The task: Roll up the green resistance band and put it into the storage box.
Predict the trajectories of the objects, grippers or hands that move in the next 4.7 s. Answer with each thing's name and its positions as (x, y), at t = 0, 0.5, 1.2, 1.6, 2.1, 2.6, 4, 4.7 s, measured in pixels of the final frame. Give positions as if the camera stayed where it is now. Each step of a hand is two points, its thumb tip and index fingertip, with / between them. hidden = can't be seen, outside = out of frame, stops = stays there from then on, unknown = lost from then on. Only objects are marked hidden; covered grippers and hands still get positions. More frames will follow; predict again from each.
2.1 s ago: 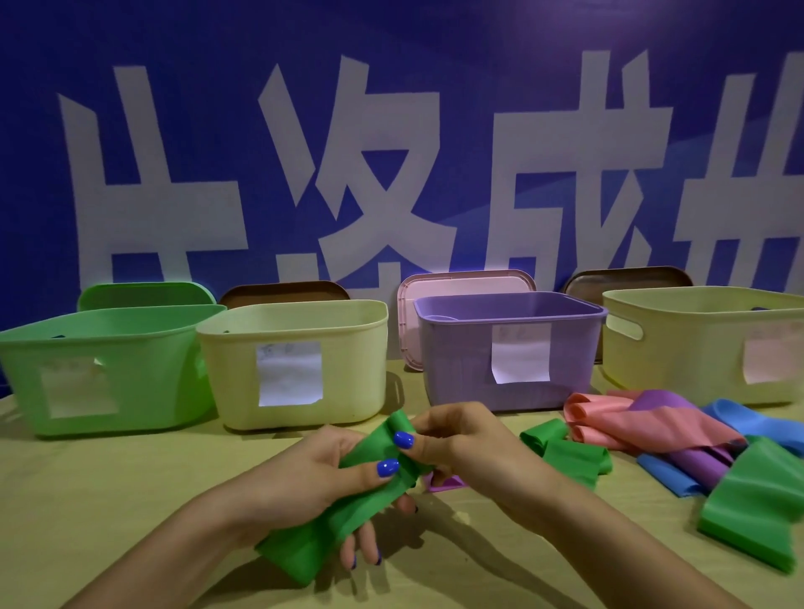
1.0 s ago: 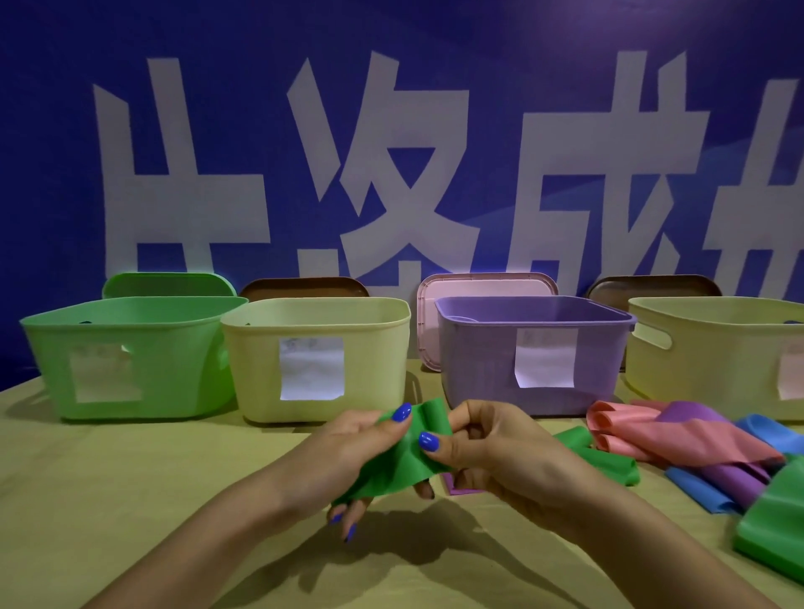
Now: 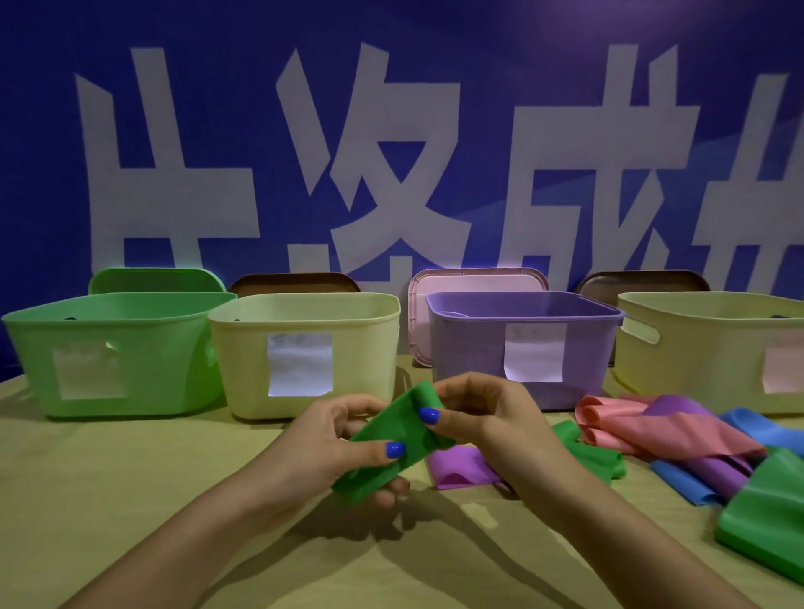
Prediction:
green resistance band: (392, 439) (401, 433) (396, 445) (405, 460) (392, 447) (397, 431) (434, 415) (428, 439)
left hand: (407, 462)/(405, 422) (391, 421)/(407, 426) (398, 417)/(405, 437) (422, 434)/(428, 458) (407, 434)/(402, 435) (399, 438)/(403, 421) (444, 446)/(452, 424) (422, 434)/(451, 431)
right hand: (423, 419)/(421, 404) (435, 425)/(424, 410) (418, 439)/(410, 437) (396, 481)/(414, 444) (401, 428)/(393, 413) (418, 439)/(411, 416) (400, 417)/(429, 419) (399, 402)/(431, 413)

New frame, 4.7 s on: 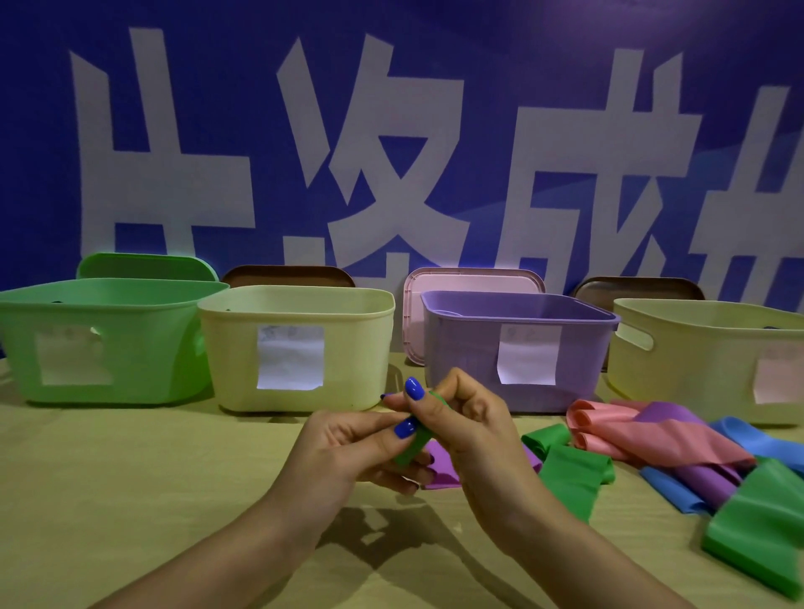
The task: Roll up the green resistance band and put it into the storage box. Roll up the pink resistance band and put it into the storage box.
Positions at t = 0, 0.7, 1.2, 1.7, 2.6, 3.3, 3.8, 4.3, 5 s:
green resistance band: (417, 437) (380, 404) (218, 289) (175, 287) hidden hidden hidden hidden hidden
pink resistance band: (668, 439) (668, 439) (668, 439) (668, 439) (668, 439) (656, 425) (454, 495) (384, 488) (416, 452)
left hand: (411, 431)/(441, 429) (378, 403)/(396, 397) (196, 375)/(233, 381) (201, 380)/(236, 382) (269, 366)/(271, 408) (447, 499)/(411, 523) (469, 488)/(462, 427) (448, 482)/(462, 419) (436, 484)/(440, 408)
right hand: (389, 398)/(422, 411) (384, 390)/(368, 394) (215, 272)/(225, 276) (173, 259)/(202, 271) (611, 386)/(600, 372) (579, 402)/(553, 372) (455, 421)/(436, 370) (519, 411)/(484, 369) (509, 379)/(514, 392)

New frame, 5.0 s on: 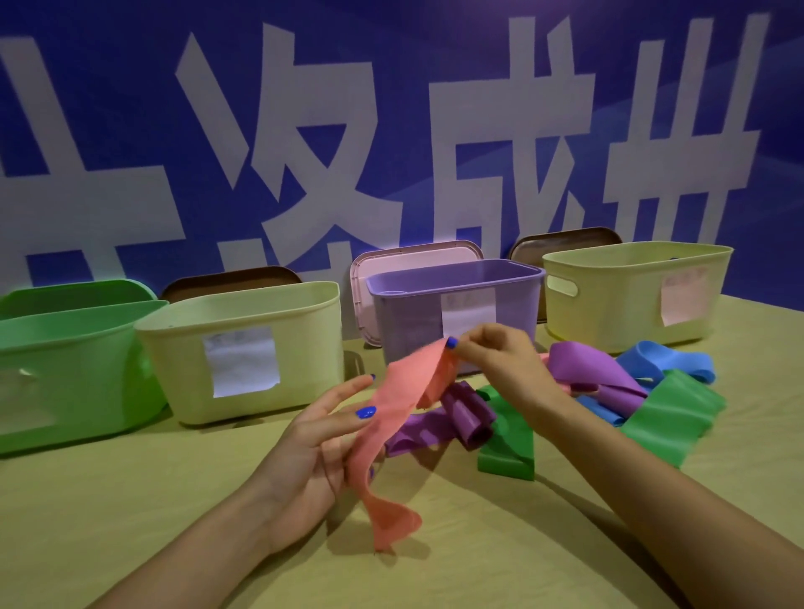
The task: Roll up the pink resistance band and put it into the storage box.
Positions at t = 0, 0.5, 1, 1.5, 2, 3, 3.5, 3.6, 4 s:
pink resistance band: (383, 427) (425, 389) (376, 394) (385, 472) (328, 452) (399, 514) (399, 476) (397, 479) (389, 484)
left hand: (388, 446)/(388, 380) (395, 452)/(404, 405) (302, 421)/(339, 381) (360, 391)/(360, 396) (367, 463)/(394, 411) (390, 415)/(389, 401) (377, 404)/(374, 406) (385, 403)/(380, 408) (374, 403)/(374, 421)
right hand: (449, 343)/(454, 354) (485, 298)/(500, 306) (454, 344)/(443, 369) (442, 421)/(463, 461) (459, 392)/(447, 387) (387, 447)/(380, 414) (394, 396)/(388, 400) (390, 405)/(389, 412) (384, 412)/(390, 420)

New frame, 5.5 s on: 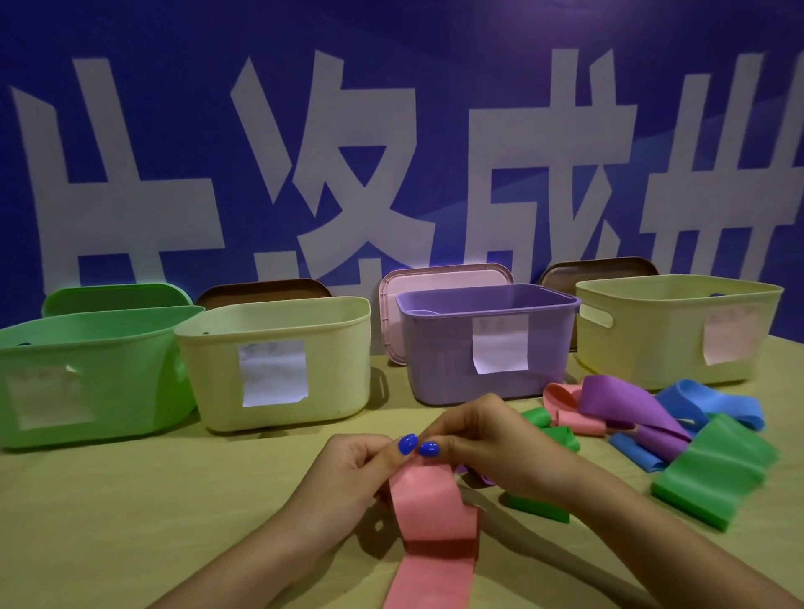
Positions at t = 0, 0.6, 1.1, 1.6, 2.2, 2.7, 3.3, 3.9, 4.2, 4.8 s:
left hand: (417, 438)/(414, 480) (429, 469)/(438, 477) (434, 472)/(438, 460) (424, 473)/(432, 466) (414, 462)/(425, 444) (407, 466)/(416, 450) (418, 460)/(408, 401) (434, 435)/(428, 456) (436, 465)/(419, 445) (412, 428)/(402, 469)
right hand: (417, 442)/(403, 444) (430, 457)/(423, 457) (434, 451)/(431, 454) (426, 460)/(420, 461) (427, 449)/(415, 446) (432, 447)/(420, 447) (422, 445)/(416, 450) (427, 432)/(424, 450) (424, 441)/(423, 463) (420, 445)/(412, 469)

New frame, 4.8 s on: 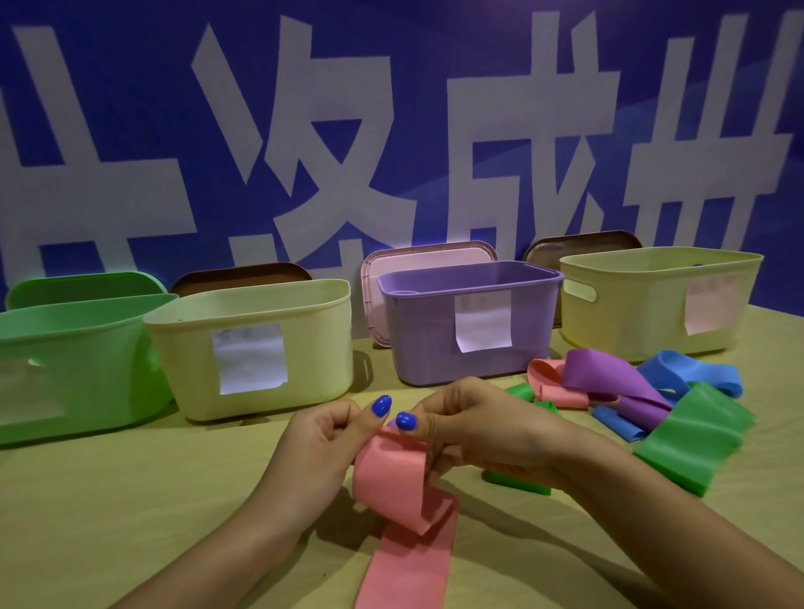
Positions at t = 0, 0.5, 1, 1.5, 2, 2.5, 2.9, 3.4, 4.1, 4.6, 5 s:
pink resistance band: (407, 512) (402, 526) (415, 523) (418, 508) (420, 494) (418, 500) (418, 503) (419, 503) (417, 502) (397, 508) (371, 508)
left hand: (387, 408)/(380, 449) (402, 416)/(380, 467) (412, 449)/(407, 457) (421, 448)/(410, 432) (400, 437)/(404, 421) (393, 440)/(396, 424) (396, 445)/(398, 419) (403, 452)/(410, 434) (401, 437)/(396, 393) (419, 469)/(429, 439) (434, 470)/(382, 436)
right hand: (397, 425)/(392, 449) (402, 443)/(394, 460) (423, 450)/(414, 456) (421, 439)/(410, 438) (418, 422)/(409, 424) (409, 432)/(403, 429) (411, 444)/(408, 429) (414, 454)/(412, 444) (409, 433)/(402, 437) (408, 447)/(397, 445) (416, 441)/(404, 438)

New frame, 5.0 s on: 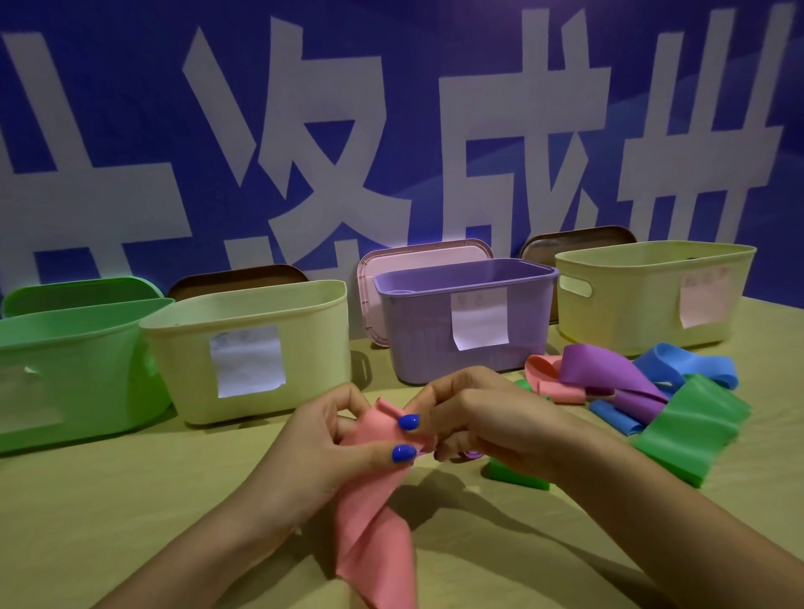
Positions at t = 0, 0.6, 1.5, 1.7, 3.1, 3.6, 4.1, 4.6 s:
left hand: (432, 467)/(380, 435) (411, 405)/(397, 427) (386, 400)/(411, 425) (386, 402)/(411, 436) (390, 406)/(400, 425) (386, 404)/(397, 424) (392, 422)/(404, 415) (397, 427)/(408, 418)
right hand: (414, 439)/(402, 437) (388, 438)/(395, 431) (388, 454)/(394, 441) (388, 460)/(401, 447) (390, 437)/(384, 431) (390, 419)/(382, 418) (398, 433)/(392, 413) (400, 434)/(390, 410)

